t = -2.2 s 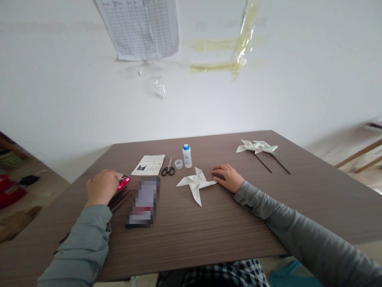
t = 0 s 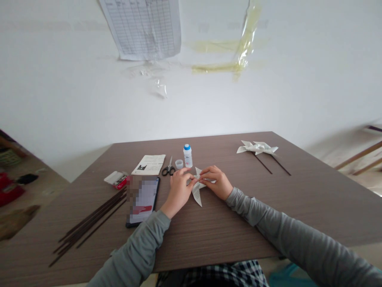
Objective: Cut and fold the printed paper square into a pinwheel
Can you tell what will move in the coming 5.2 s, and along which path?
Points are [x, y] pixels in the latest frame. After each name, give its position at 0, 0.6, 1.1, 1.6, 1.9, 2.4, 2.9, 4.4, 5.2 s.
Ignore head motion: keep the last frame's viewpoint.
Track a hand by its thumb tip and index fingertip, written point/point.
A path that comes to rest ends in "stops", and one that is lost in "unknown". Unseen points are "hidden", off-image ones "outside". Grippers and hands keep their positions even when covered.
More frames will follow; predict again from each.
left hand: [193, 180]/[195, 182] [194, 181]/[197, 182] [194, 181]/[196, 182] [189, 176]/[192, 180] [189, 175]/[193, 174] [190, 177]/[192, 178] [192, 176]/[193, 175] [194, 181]/[196, 171] [195, 182]/[198, 171]

